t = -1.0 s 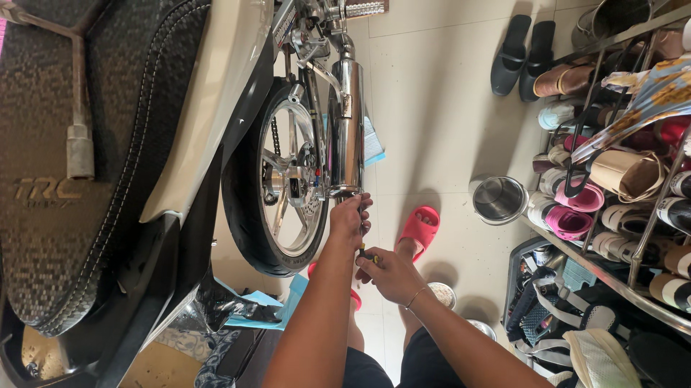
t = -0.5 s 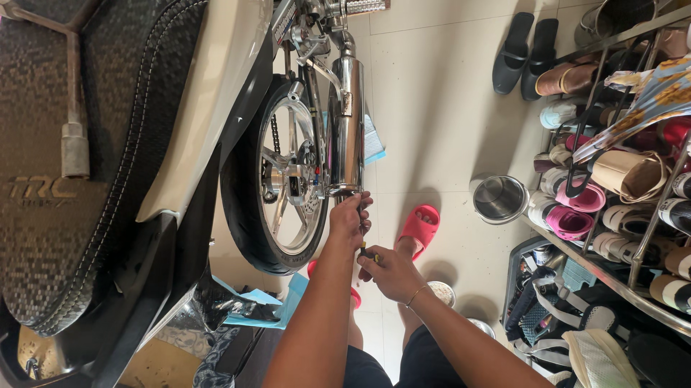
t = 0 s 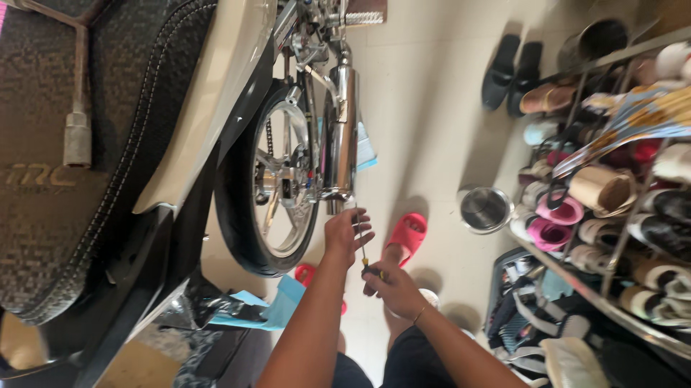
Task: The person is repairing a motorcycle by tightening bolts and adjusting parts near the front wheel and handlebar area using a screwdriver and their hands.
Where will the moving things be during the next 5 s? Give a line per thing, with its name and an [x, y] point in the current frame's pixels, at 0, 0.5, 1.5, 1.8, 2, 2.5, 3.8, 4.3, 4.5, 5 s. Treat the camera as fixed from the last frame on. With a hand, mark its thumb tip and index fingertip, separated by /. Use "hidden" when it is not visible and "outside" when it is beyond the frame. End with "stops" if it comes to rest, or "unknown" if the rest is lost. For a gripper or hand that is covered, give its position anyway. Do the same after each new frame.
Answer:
T-handle screwdriver with black and yellow grip: [365, 261] [365, 277] [347, 242] [348, 244] [347, 245] [344, 245] [340, 242] [345, 247] [345, 245] [349, 226]
left hand: [354, 211]/[364, 211] [330, 209]/[342, 216] [336, 226]/[346, 228] [338, 225]/[346, 234] [342, 230]/[346, 237] [345, 232]/[345, 235] [361, 267]/[333, 253] [341, 227]/[331, 228] [345, 225]/[331, 222] [360, 241]/[337, 240]
right hand: [367, 275]/[365, 274] [373, 294]/[373, 294] [349, 254]/[343, 258] [351, 254]/[343, 258] [350, 256]/[342, 260] [341, 255]/[337, 261] [335, 250]/[337, 235] [368, 231]/[330, 225] [359, 220]/[341, 238] [357, 229]/[354, 229]

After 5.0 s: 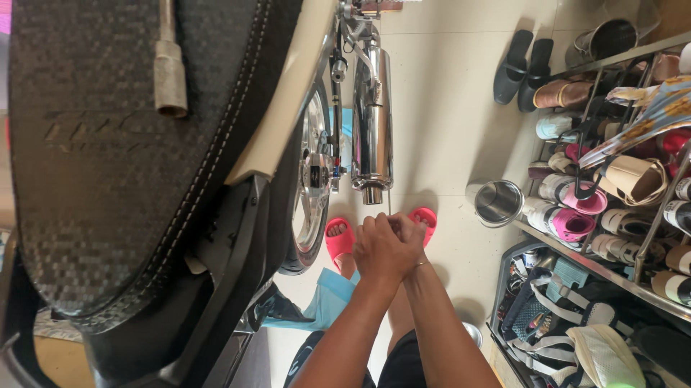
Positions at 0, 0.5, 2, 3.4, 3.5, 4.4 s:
T-handle screwdriver with black and yellow grip: [391, 216] [388, 218] [403, 211] [404, 209] [404, 210] [387, 204]
left hand: [425, 227]/[392, 228] [408, 224]/[387, 226] [406, 217]/[396, 213] [391, 197]/[385, 205] [389, 199]/[372, 207] [393, 203]/[388, 215]
right hand: [390, 220]/[385, 221] [382, 227]/[380, 224] [421, 200]/[417, 205] [400, 207]/[398, 204] [398, 208]/[396, 204] [386, 217]/[388, 212]

